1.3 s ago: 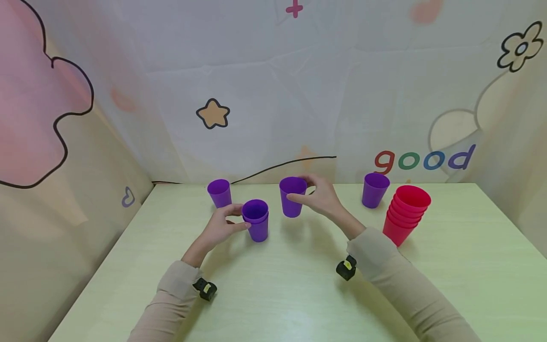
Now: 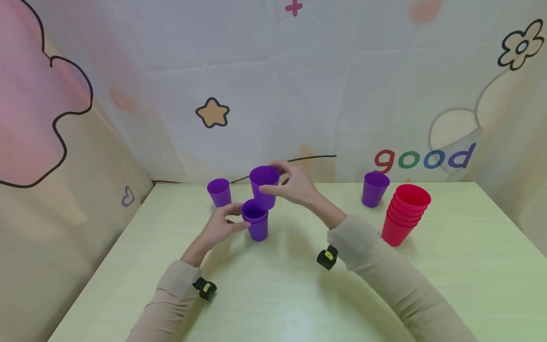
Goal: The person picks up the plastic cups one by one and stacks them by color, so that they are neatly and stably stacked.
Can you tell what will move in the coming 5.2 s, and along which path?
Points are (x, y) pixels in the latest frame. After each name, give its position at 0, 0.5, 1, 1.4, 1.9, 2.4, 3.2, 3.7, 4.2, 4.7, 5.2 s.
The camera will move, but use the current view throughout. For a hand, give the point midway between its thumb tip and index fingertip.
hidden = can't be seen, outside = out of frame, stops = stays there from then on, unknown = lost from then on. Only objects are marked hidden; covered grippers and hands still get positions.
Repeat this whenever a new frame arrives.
purple plastic cup: (265, 186) (256, 191) (253, 197) (252, 200) (253, 203) stops
right hand: (268, 178) (260, 183) (256, 191) (256, 196) (258, 201) (259, 200) (276, 195) (276, 190) (277, 189) (297, 184) (318, 187)

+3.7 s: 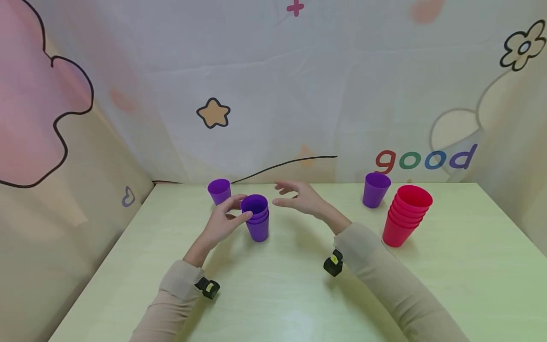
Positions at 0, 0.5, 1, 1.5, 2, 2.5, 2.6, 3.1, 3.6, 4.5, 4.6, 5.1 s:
stack of red cups: (406, 216) (406, 216) (406, 216) (406, 216) (406, 216) (406, 216) (406, 216) (408, 218) (401, 217) (369, 213) (366, 212) (360, 211)
right hand: (277, 190) (278, 189) (298, 185) (319, 188) (360, 192) (411, 188) (416, 191) (408, 196) (400, 195) (370, 193) (366, 192) (365, 191)

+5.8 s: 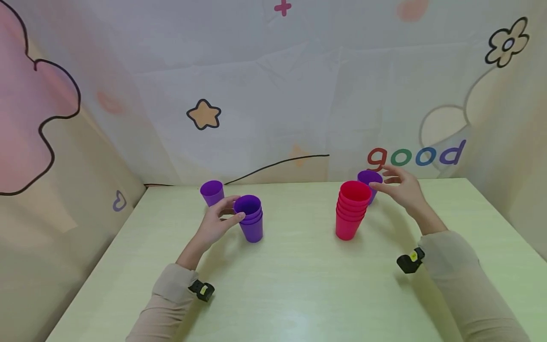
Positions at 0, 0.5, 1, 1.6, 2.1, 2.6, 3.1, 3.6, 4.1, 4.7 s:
purple plastic cup: (370, 183) (368, 182) (367, 181) (372, 183) (376, 179) (380, 160) (375, 153) (359, 154) (337, 158) (309, 164)
right hand: (373, 173) (368, 177) (368, 178) (371, 176) (376, 168) (381, 151) (378, 143) (362, 142) (341, 146) (314, 153)

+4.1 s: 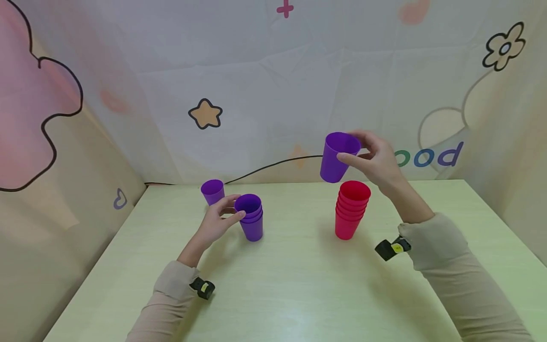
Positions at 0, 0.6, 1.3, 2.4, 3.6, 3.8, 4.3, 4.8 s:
purple plastic cup: (338, 157) (311, 163) (270, 175) (249, 189) (248, 201) stops
left hand: (248, 202) (248, 202) (248, 202) (247, 202) (248, 202) (248, 202) (238, 202) (226, 201)
right hand: (341, 146) (314, 153) (274, 167) (254, 182) (252, 198) stops

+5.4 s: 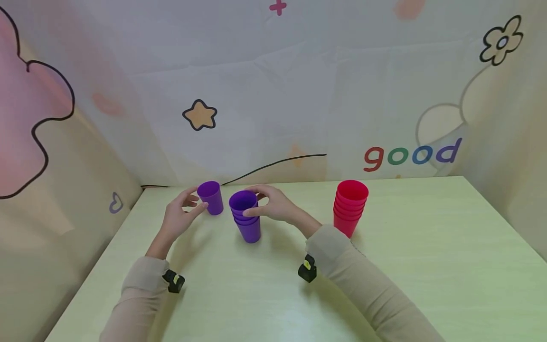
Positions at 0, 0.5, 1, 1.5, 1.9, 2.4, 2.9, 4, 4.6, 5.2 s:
purple plastic cup: (211, 198) (211, 198) (212, 197) (212, 197) (215, 196) (214, 191) (214, 183) (224, 180) (235, 185) (240, 192)
left hand: (210, 194) (205, 190) (214, 187) (217, 187) (219, 186) (218, 181) (218, 174) (226, 171) (237, 175) (244, 185)

